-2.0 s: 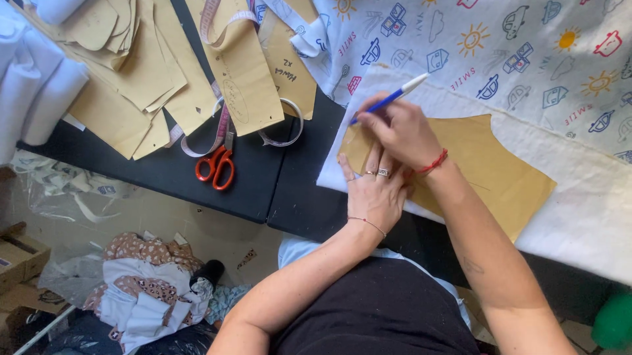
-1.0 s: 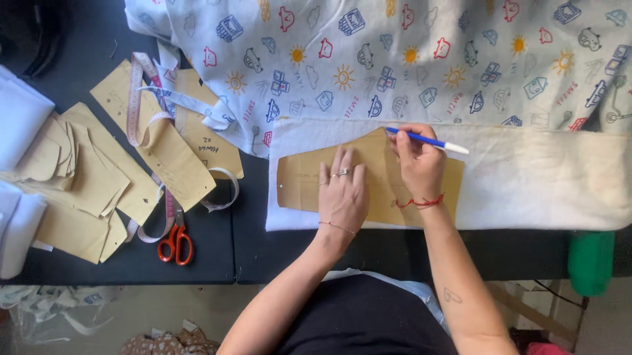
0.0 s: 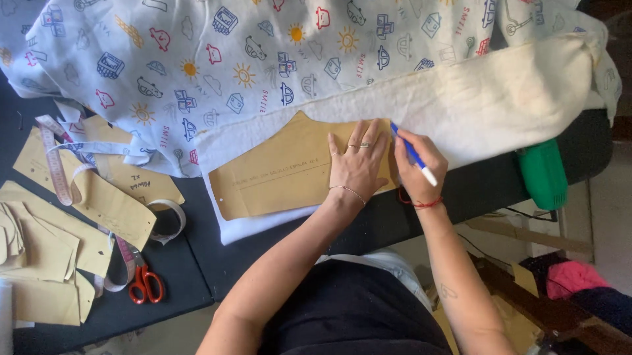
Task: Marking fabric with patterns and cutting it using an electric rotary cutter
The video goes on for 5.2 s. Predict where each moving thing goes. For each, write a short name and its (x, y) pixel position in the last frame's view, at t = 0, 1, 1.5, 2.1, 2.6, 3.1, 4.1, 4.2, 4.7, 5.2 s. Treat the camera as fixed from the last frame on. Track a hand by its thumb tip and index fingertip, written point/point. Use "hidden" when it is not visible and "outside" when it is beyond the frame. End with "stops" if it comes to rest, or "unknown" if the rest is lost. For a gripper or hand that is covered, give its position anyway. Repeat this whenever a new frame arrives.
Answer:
blue and white pen: (413, 154) (332, 181) (304, 197) (464, 152) (521, 238) outside (483, 194) (490, 182) (504, 177) (504, 177)
brown paper pattern with pointed edge: (304, 170) (306, 168) (306, 167) (312, 168) (452, 180) (455, 348) hidden hidden hidden hidden
green electric rotary cutter: (543, 173) (543, 173) (543, 173) (543, 173) (543, 173) (543, 173) (543, 173) (543, 173) (543, 149) (525, 261)
left hand: (384, 185)/(385, 135) (229, 208)/(235, 203) (223, 212)/(237, 203) (222, 219)/(240, 201) (261, 230)/(258, 211) (262, 229)/(262, 209) (259, 234)/(256, 215) (258, 234)/(257, 213) (265, 224)/(262, 200) (297, 226)/(319, 202)
right hand: (400, 137)/(398, 131) (301, 188)/(293, 178) (282, 213)/(274, 210) (439, 166)/(423, 161) (506, 230)/(505, 247) outside (483, 215)/(493, 202) (490, 211)/(504, 190) (533, 167)/(568, 140) (524, 270)/(520, 236)

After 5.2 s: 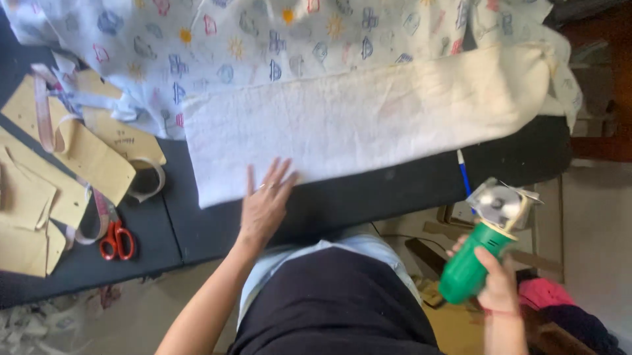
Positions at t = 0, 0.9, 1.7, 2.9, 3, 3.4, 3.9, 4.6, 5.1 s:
green electric rotary cutter: (481, 248) (393, 201) (388, 161) (428, 90) (425, 88) (397, 85) (349, 88) (324, 51) (278, 67)
left hand: (274, 197)/(296, 175) (341, 177)/(352, 161) (338, 174)/(348, 159) (349, 146)/(346, 138) (345, 150)/(354, 121) (348, 152)/(352, 123) (352, 154)/(357, 123) (205, 173)/(209, 168) (196, 192)/(190, 183)
right hand: (476, 250)/(477, 223) (358, 199)/(375, 200) (347, 162)/(368, 163) (428, 110)/(420, 93) (427, 109)/(414, 91) (394, 106)/(379, 84) (332, 115)/(337, 88) (328, 69)/(314, 54) (282, 82)/(274, 72)

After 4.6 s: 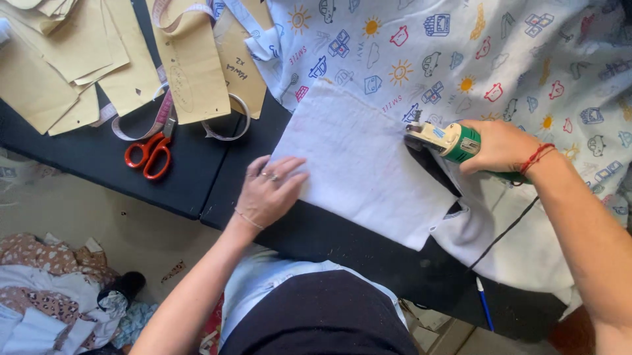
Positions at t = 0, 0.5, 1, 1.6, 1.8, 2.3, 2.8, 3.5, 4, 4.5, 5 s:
green electric rotary cutter: (462, 145) (419, 131) (362, 120) (418, 216) (459, 288) (465, 281) (456, 269) (424, 248) (386, 230) (345, 207) (309, 182)
left hand: (299, 178)/(306, 176) (273, 185)/(276, 174) (271, 188)/(272, 172) (266, 193)/(268, 179) (255, 201)/(265, 196) (260, 208)/(269, 198) (256, 207)/(266, 198) (260, 207)/(269, 193) (257, 206)/(266, 193) (257, 206)/(264, 192) (257, 187)/(256, 180)
right hand: (465, 171)/(455, 143) (426, 155)/(420, 136) (363, 152)/(363, 122) (405, 243)/(414, 205) (456, 315)/(448, 278) (463, 304)/(455, 271) (453, 292)/(445, 254) (414, 274)/(419, 239) (375, 257)/(382, 223) (334, 237)/(348, 202) (296, 215)/(314, 182)

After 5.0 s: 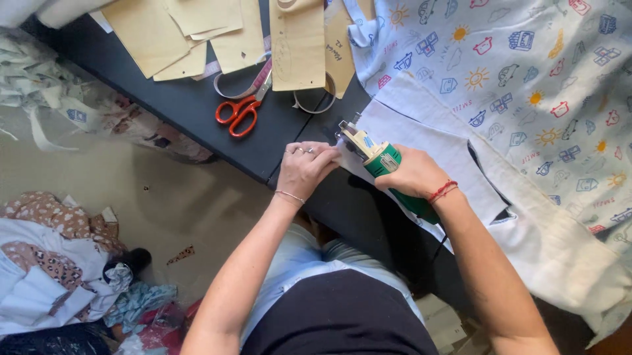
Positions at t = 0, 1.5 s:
green electric rotary cutter: (384, 163) (350, 146)
left hand: (340, 158)/(340, 151) (314, 143)/(312, 144)
right hand: (370, 190)/(385, 166) (340, 127)/(343, 142)

